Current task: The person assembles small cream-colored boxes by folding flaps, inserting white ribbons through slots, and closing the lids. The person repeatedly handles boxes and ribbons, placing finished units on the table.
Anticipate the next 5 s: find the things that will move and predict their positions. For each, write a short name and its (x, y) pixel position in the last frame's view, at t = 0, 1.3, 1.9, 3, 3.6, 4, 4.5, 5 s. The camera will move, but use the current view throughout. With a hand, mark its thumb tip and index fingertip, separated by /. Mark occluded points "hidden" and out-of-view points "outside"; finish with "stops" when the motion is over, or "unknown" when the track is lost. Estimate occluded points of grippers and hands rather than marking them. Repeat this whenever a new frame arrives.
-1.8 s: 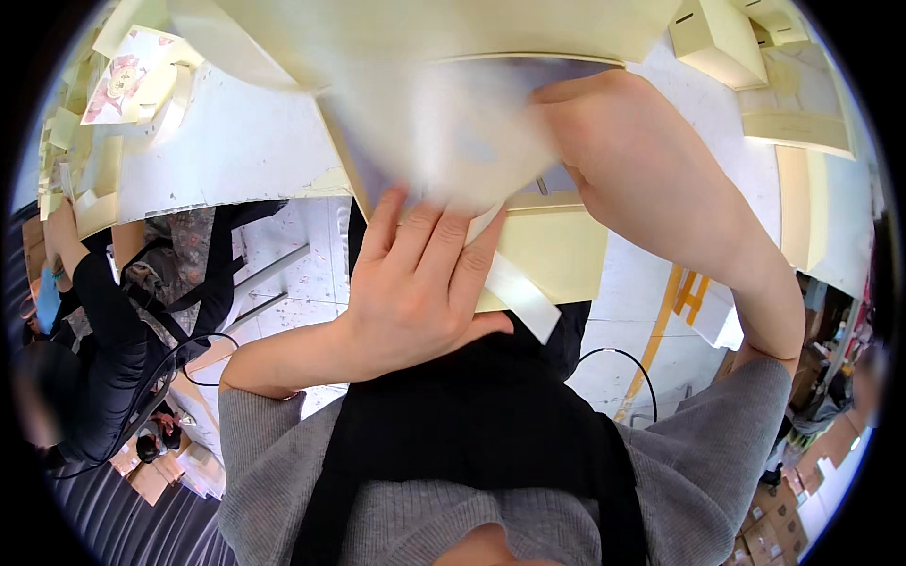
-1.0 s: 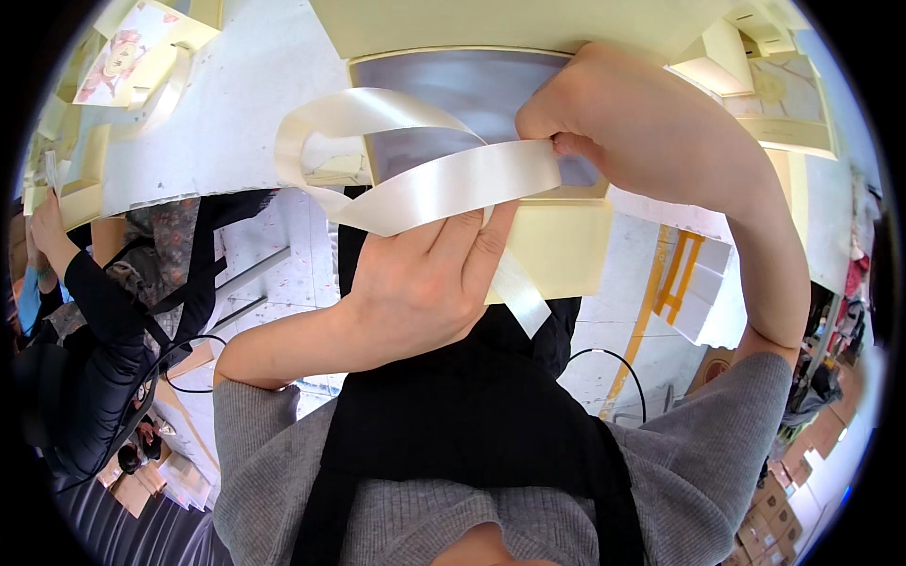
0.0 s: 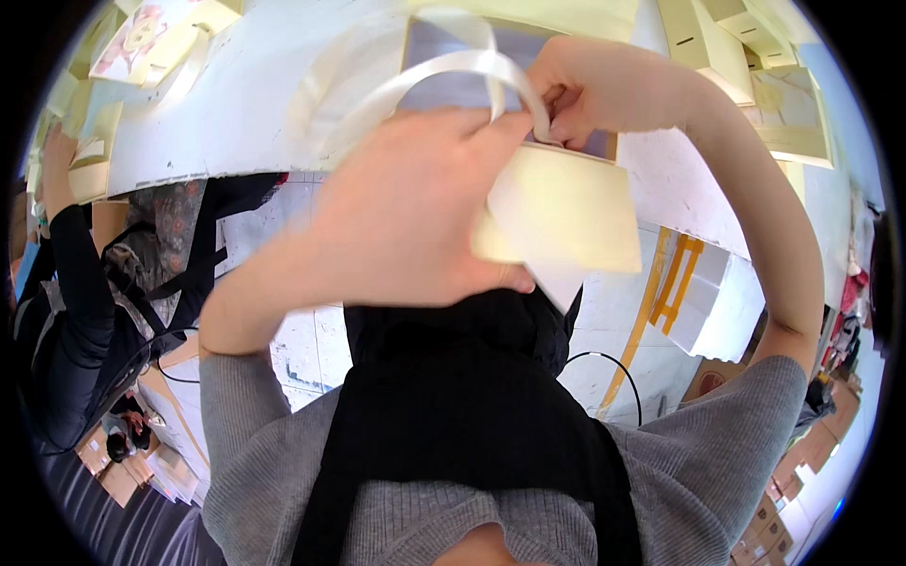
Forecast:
cream gift box with floral flap: (512, 113) (529, 82) (528, 80) (559, 113) (559, 115) (517, 93) (520, 112) (518, 155)
white satin ribbon: (439, 68) (534, 28) (521, 48) (570, 86) (553, 85) (515, 53) (476, 38) (466, 118)
left hand: (499, 267)/(526, 130) (432, 102)/(428, 85) (562, 198)/(540, 195) (555, 157)/(534, 150) (554, 155)/(532, 146) (545, 194)/(497, 210) (523, 213)/(514, 176) (491, 325)/(513, 303)
right hand: (567, 133)/(531, 128) (534, 68)/(524, 61) (577, 102)/(561, 102) (578, 128)/(562, 122) (567, 114)/(552, 105) (568, 116)/(553, 117) (582, 100)/(506, 35) (607, 139)/(545, 95)

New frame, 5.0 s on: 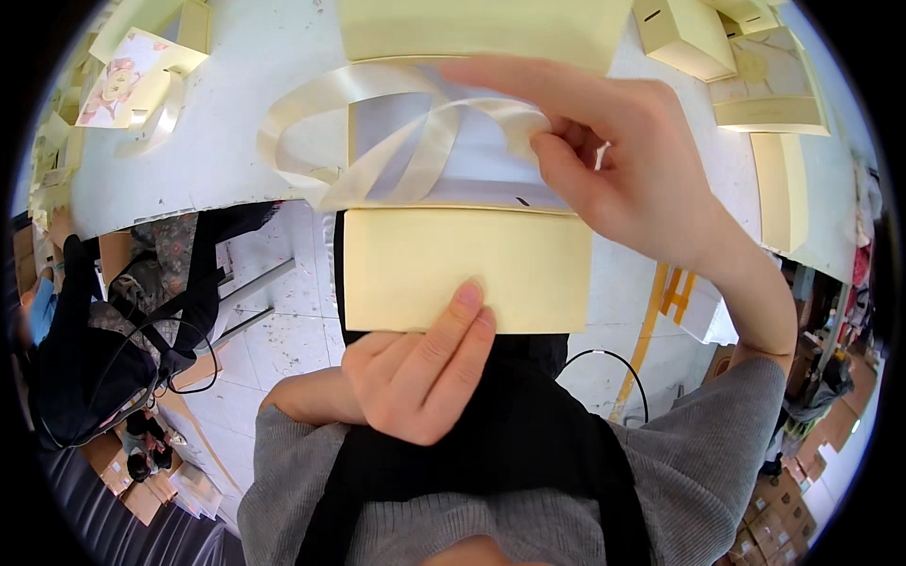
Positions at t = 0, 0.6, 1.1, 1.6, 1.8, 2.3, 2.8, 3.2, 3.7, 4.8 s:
cream gift box with floral flap: (467, 156) (517, 208) (500, 150) (495, 144) (496, 142) (494, 147) (468, 95) (554, 104) (541, 100) (535, 102)
white satin ribbon: (396, 127) (401, 216) (439, 185) (438, 178) (437, 180) (435, 179) (395, 157) (375, 138) (375, 96) (577, 52)
left hand: (455, 334)/(472, 311) (533, 329)/(526, 287) (547, 317)/(547, 287) (548, 325)/(547, 284) (547, 328)/(548, 287) (549, 330)/(552, 288) (579, 157)/(573, 152) (578, 186)/(558, 170) (575, 299)/(571, 289) (509, 254)/(496, 204)
right hand: (557, 124)/(473, 89) (582, 169)/(577, 153) (570, 147)/(583, 154) (578, 142)/(592, 146) (580, 141)/(592, 145) (573, 147)/(591, 155) (556, 64)/(560, 62) (518, 121)/(525, 117) (512, 90)/(517, 89) unknown

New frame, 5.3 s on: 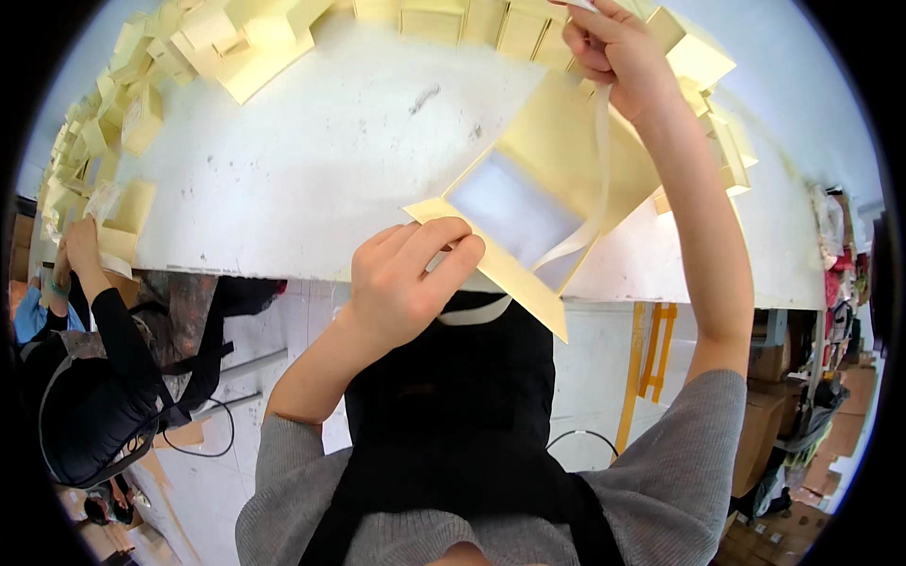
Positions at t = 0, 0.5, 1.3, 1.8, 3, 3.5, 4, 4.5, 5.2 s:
cream gift box with floral flap: (521, 219) (492, 249) (499, 250) (509, 222) (373, 184) (190, 145) stops
white satin ribbon: (587, 226) (483, 258) (475, 269) (483, 325) (370, 293) (188, 245) stops
cream gift box with floral flap: hidden hidden hidden hidden hidden hidden outside (458, 79) (439, 188)
left hand: (456, 252)/(470, 242) (429, 367)/(446, 350) (424, 371)/(446, 353) (452, 300)/(420, 278) (419, 364)/(422, 356) (344, 328)/(347, 318) (366, 243)/(372, 228) (370, 157)/(353, 130) (395, 195)/(363, 157)
right hand: (568, 8)/(545, 9) (530, 269)/(490, 240) (518, 279)/(491, 254) (497, 247)/(470, 251) (383, 268)/(368, 254) outside outside (554, 31)/(501, 26) (526, 144)/(495, 154)

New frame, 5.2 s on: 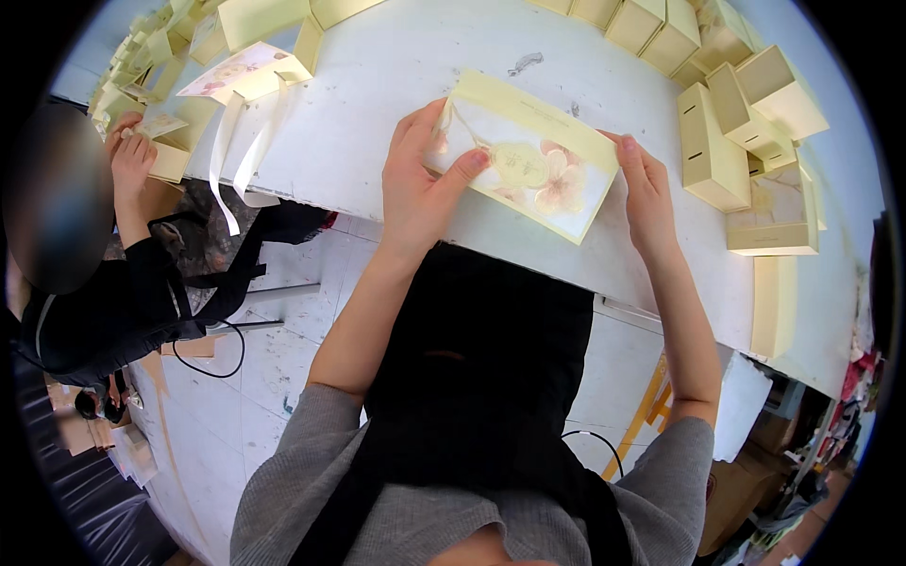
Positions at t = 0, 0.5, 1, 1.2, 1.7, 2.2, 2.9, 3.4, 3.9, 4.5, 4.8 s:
cream gift box with floral flap: (524, 156) (526, 179) (513, 231) (520, 218) (518, 212) (523, 171) (534, 197) (534, 197) (534, 197) (517, 216) (516, 215)
white satin ribbon: hidden hidden hidden hidden (501, 187) (469, 159) (550, 169) outside (671, 104) (491, 183) (513, 209)
left hand: (480, 150)/(452, 104) (465, 195)/(441, 165) (453, 294)/(443, 306) (471, 285)/(466, 293) (443, 305)/(434, 307) (457, 283)/(445, 286) (492, 39)/(485, 84) (138, 106)/(153, 76) (193, 44)/(208, 10) (534, 294)/(518, 262) (538, 291)/(519, 265)
right hand: (624, 135)/(587, 136) (608, 134)/(576, 148) (531, 269)/(515, 152) (497, 252)/(454, 157) (522, 55)/(466, 24) (474, 195)/(504, 196) (659, 114)/(660, 120) (704, 84)/(691, 82) (693, 36)/(659, 22) (585, 215)/(565, 191) (596, 215)/(578, 193)

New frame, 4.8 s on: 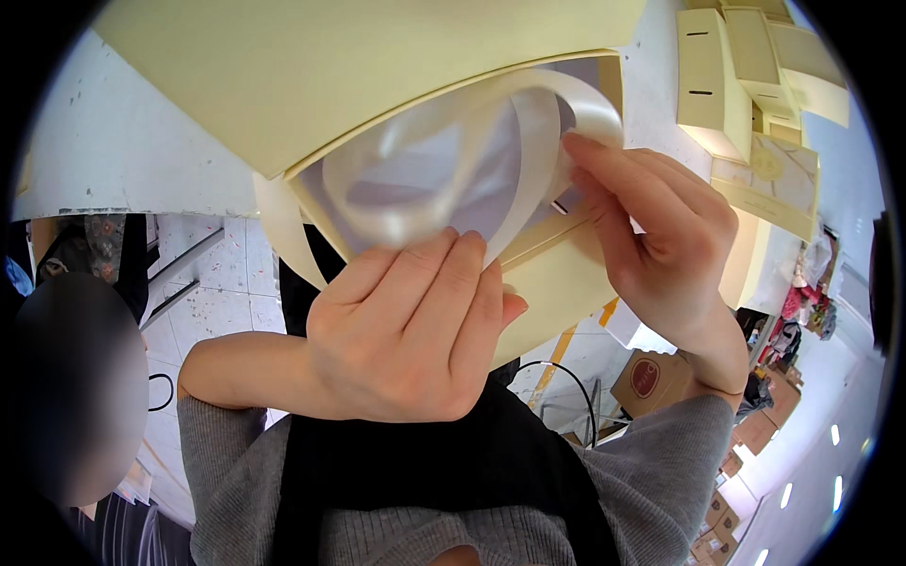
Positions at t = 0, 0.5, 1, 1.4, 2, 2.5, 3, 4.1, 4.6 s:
cream gift box with floral flap: (460, 177) (460, 178) (458, 175) (464, 163) (508, 156) (529, 165) (527, 152) (528, 145) (504, 201)
white satin ribbon: (453, 163) (439, 137) (439, 129) (436, 128) (501, 173) (514, 244) (436, 262) (689, 130) (446, 347)
left hand: (500, 296)/(470, 263) (502, 285)/(481, 253) (497, 285)/(481, 255) (486, 283)/(475, 252) (300, 223)/(289, 229) (526, 222)/(528, 217) (320, 317)/(311, 308) (409, 238)/(433, 247) (427, 329)/(445, 341)
right hand: (590, 176)/(571, 146) (593, 171)/(572, 144) (600, 184)/(576, 155) (598, 207)/(572, 183) (600, 298)/(555, 194) (609, 275)/(546, 176) (568, 49)/(545, 36) unknown

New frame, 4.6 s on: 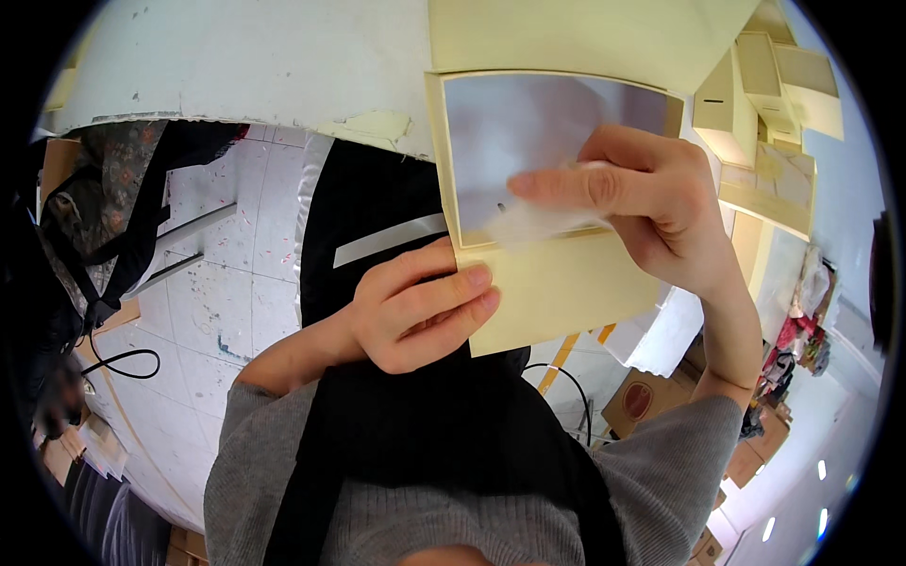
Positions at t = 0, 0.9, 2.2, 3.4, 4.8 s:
cream gift box with floral flap: (552, 163) (558, 164) (521, 75) hidden hidden
white satin ribbon: (545, 219) (495, 198) (279, 262) (74, 107) hidden
cream gift box with floral flap: hidden hidden hidden (529, 109) (574, 88)
left hand: (463, 285)/(487, 290) (465, 295)/(481, 293) (280, 246)/(227, 219) (451, 31)/(429, 8) (441, 105)/(428, 75)
right hand: (616, 201)/(536, 184) (555, 167)/(515, 167) (568, 208)/(531, 168) (640, 127)/(654, 73) (627, 29)/(597, 7)

